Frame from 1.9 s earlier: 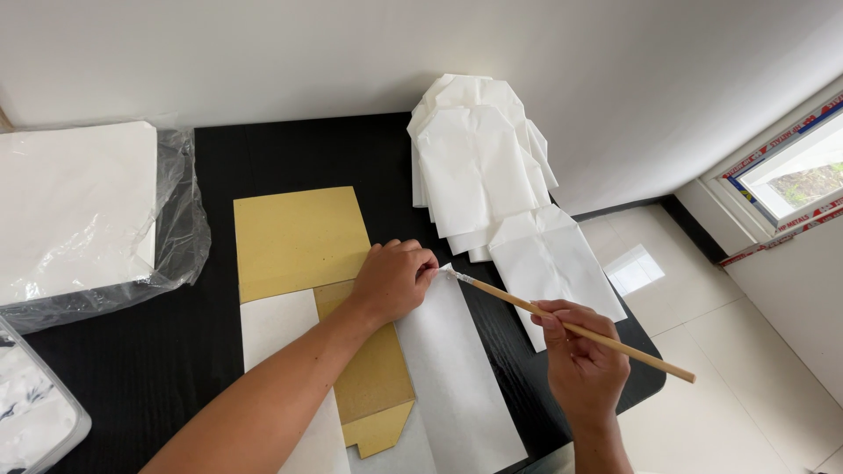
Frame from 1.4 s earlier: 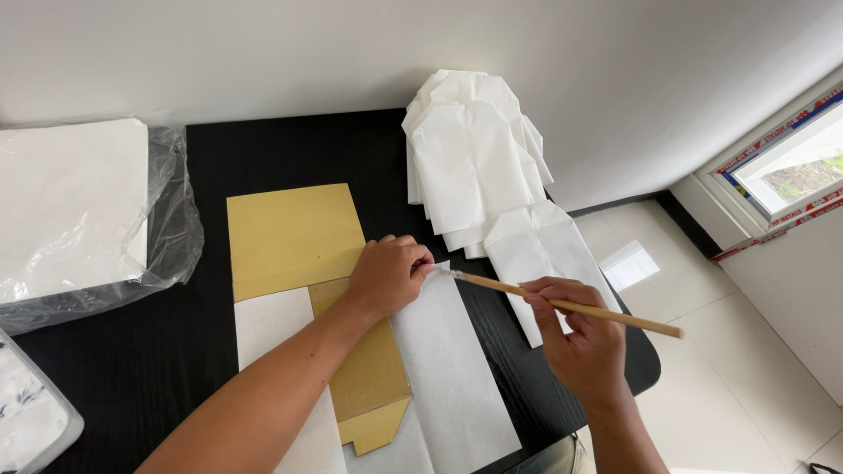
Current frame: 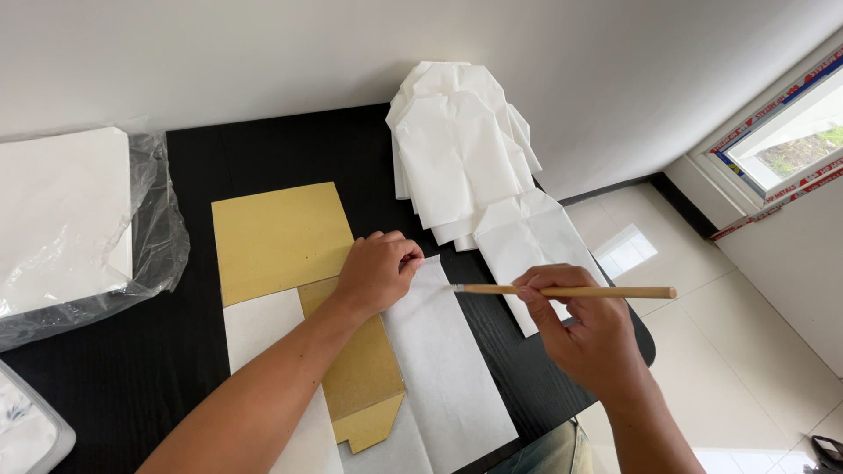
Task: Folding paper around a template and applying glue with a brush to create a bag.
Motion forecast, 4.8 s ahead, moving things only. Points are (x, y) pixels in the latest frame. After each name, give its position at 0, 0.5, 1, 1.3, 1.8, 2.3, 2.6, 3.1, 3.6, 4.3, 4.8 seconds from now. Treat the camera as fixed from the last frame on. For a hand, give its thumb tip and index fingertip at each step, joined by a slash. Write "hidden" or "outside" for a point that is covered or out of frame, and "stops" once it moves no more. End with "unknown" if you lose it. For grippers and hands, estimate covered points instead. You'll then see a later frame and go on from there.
wooden-handled glue brush: (561, 292) (570, 307) (598, 319) (578, 313) (568, 301) (591, 342) (603, 337) (615, 348) (627, 360) (646, 384) (663, 405)
right hand: (525, 293)/(531, 286) (533, 307)/(541, 300) (568, 304)/(580, 305) (543, 301)/(556, 301) (535, 290)/(545, 294) (549, 330)/(561, 331) (555, 325)/(565, 321) (564, 336)/(577, 335) (585, 352)/(583, 343) (607, 372)/(598, 362) (611, 387)/(598, 374)

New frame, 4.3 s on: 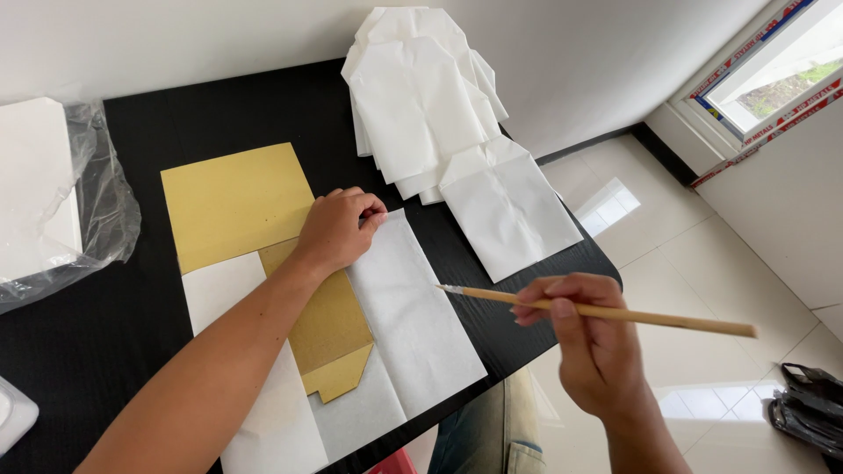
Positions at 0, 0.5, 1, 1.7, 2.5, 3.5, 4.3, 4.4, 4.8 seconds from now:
wooden-handled glue brush: (597, 311) (611, 328) (614, 325) (628, 358) (367, 269) outside (634, 303) (642, 313) (605, 291)
left hand: (381, 215)/(383, 219) (381, 215)/(384, 219) (381, 215)/(384, 220) (381, 216)/(384, 220) (391, 214)/(401, 213) (391, 216)/(393, 226) (381, 217)/(382, 221) stops
right hand: (560, 304)/(552, 294) (562, 317)/(551, 306) (564, 315)/(554, 308) (583, 356)/(567, 356) (345, 277)/(363, 248) outside (621, 307)/(628, 292) (622, 317)/(632, 304) (569, 299)/(577, 290)

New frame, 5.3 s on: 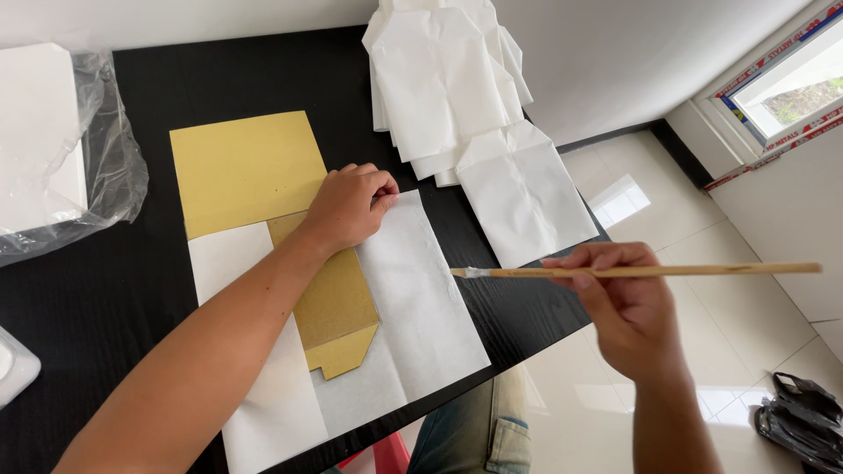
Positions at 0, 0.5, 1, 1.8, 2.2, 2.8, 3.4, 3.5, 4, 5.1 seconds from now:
wooden-handled glue brush: (635, 271) (627, 289) (611, 295) (648, 352) (633, 338) (635, 347) (647, 360) (657, 379) (677, 411) (518, 413)
right hand: (581, 279)/(594, 274) (576, 296)/(584, 295) (557, 302)/(567, 297) (571, 346)/(583, 342) (561, 331)/(576, 330) (569, 332)/(591, 338) (569, 345)/(593, 353) (577, 359)/(601, 367) (586, 385)/(609, 391) (546, 439)/(536, 452)

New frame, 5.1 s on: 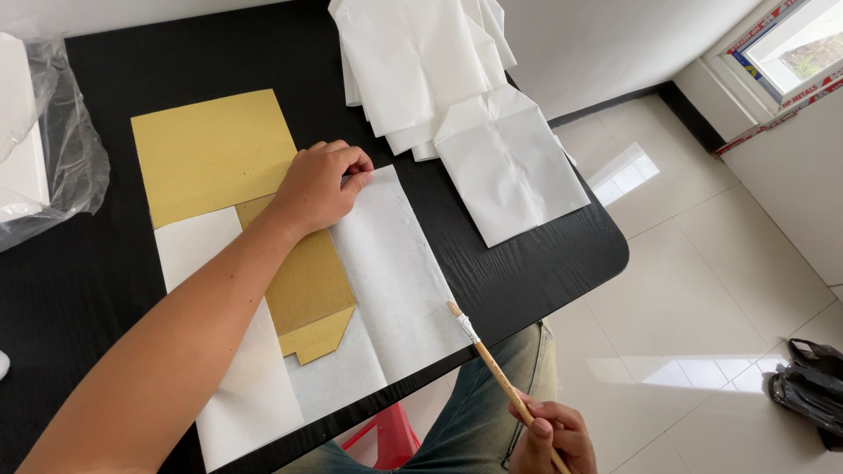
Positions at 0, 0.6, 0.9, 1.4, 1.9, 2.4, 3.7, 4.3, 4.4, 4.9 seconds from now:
wooden-handled glue brush: (511, 392) (502, 392) (537, 386) (579, 377) (641, 397) (661, 384) (677, 386) (616, 396) (596, 392) (563, 397)
right hand: (540, 418)/(531, 432) (527, 412)/(526, 446) (587, 446)/(575, 436) (568, 381)/(608, 370) (563, 365)/(586, 372) (566, 357)/(588, 360) (564, 370)/(590, 373) (603, 385)/(601, 379) (594, 385)/(590, 381) (555, 394)/(559, 390)

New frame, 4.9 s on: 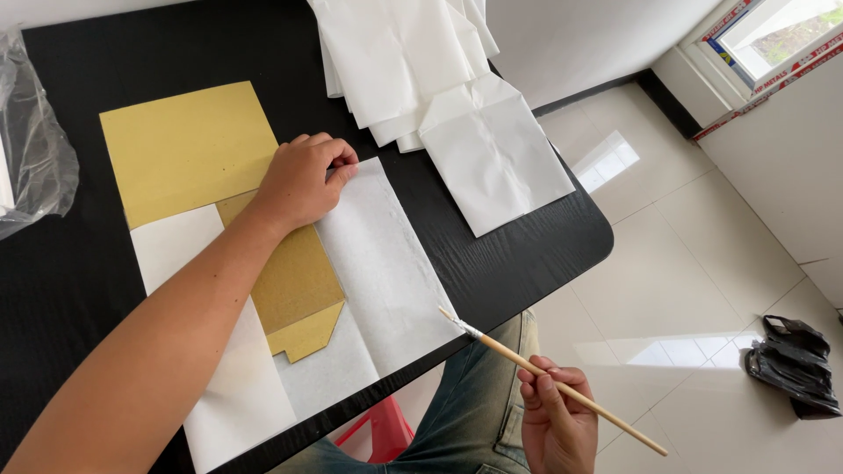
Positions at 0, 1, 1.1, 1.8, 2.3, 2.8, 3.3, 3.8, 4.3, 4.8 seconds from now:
wooden-handled glue brush: (553, 382) (541, 393) (549, 388) (624, 397) (658, 389) (664, 376) (538, 392) (543, 392) (638, 387) (655, 332)
right hand: (545, 379)/(549, 376) (543, 405)/(549, 414) (552, 403)/(558, 411) (564, 378)/(580, 380) (583, 374)/(604, 372) (580, 365)/(602, 365) (544, 394)/(555, 406) (544, 393)/(555, 401) (586, 380)/(615, 374) (580, 338)/(584, 327)

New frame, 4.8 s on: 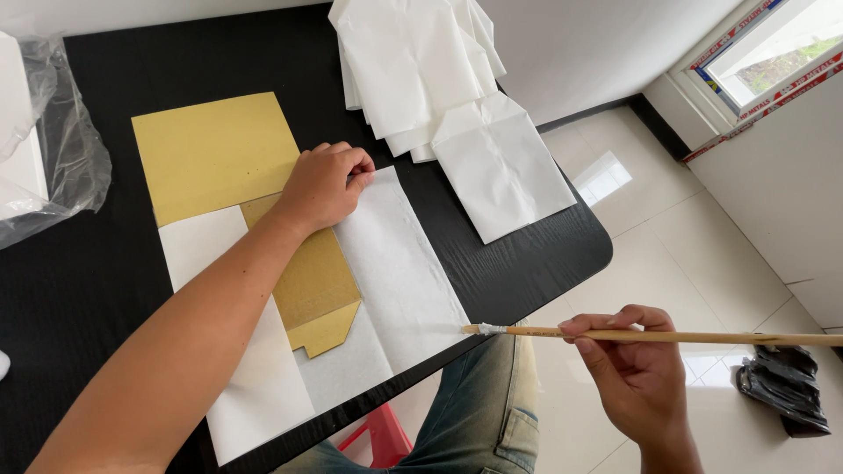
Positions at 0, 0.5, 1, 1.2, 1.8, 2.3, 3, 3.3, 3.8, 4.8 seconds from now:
wooden-handled glue brush: (653, 336) (654, 341) (655, 338) (658, 341) (657, 340) (652, 332) (619, 287) (598, 268) (579, 240) (548, 185)
right hand: (583, 342)/(587, 331) (584, 345)/(594, 339) (587, 344)/(615, 339) (592, 343)/(623, 336) (577, 339)/(607, 337) (571, 331)/(601, 328) (540, 291)/(543, 292) (527, 271)/(553, 267) (505, 247)/(529, 239) (483, 196)/(503, 186)

